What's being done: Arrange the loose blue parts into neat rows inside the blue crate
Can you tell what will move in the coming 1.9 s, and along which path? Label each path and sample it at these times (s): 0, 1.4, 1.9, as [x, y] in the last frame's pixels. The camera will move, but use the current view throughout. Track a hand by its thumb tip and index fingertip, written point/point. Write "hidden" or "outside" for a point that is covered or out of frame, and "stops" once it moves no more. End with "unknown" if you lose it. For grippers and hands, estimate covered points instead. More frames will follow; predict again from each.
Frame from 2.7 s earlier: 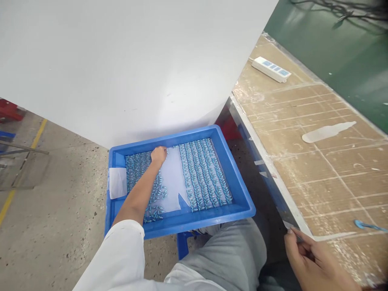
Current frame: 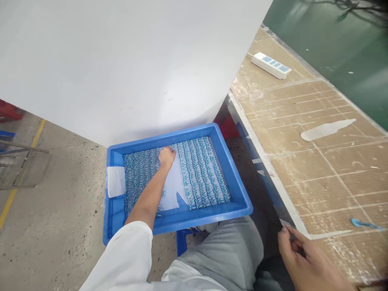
left hand: [173, 151]/[172, 150] [163, 154]/[164, 154] [165, 160]/[165, 158]

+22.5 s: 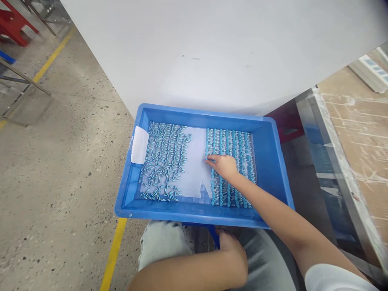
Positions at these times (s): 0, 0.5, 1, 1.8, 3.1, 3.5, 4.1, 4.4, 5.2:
small blue and silver part: hidden hidden [192, 134] [199, 168] [205, 164] [206, 165] [207, 159] [207, 159] [202, 164]
handful of small blue parts: hidden hidden hidden hidden [241, 169] [292, 270] [285, 274] [280, 271] [274, 267]
right hand: [208, 161]/[209, 158] [206, 158]/[209, 156] [188, 136]/[192, 134] [199, 169]/[199, 166] [232, 166]/[231, 164] [274, 251]/[270, 247] [276, 263]/[272, 257] [272, 261]/[267, 255] [266, 258]/[262, 252]

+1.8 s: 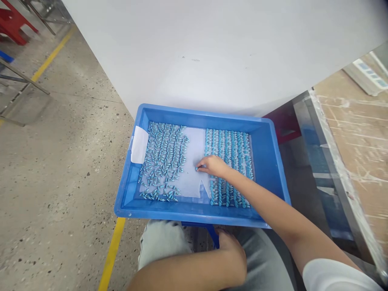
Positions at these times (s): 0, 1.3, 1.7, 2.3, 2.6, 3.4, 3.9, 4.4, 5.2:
small blue and silver part: [198, 168] [204, 164] [205, 165] [206, 159] [206, 159] [201, 164] stops
handful of small blue parts: hidden [240, 169] [289, 268] [283, 272] [278, 270] [272, 266] [270, 265] stops
left hand: [234, 271]/[236, 246] [234, 218]/[239, 213] [205, 169]/[207, 162] [209, 159]/[205, 158] [207, 158]/[204, 157] [200, 168]/[202, 161] [204, 165]/[203, 162] [206, 164]/[207, 162] [206, 163]/[207, 162]
right hand: [198, 169]/[199, 166] [231, 166]/[230, 164] [272, 250]/[268, 246] [274, 262]/[270, 256] [270, 260]/[265, 254] [264, 257]/[261, 251] [263, 256]/[258, 250] stops

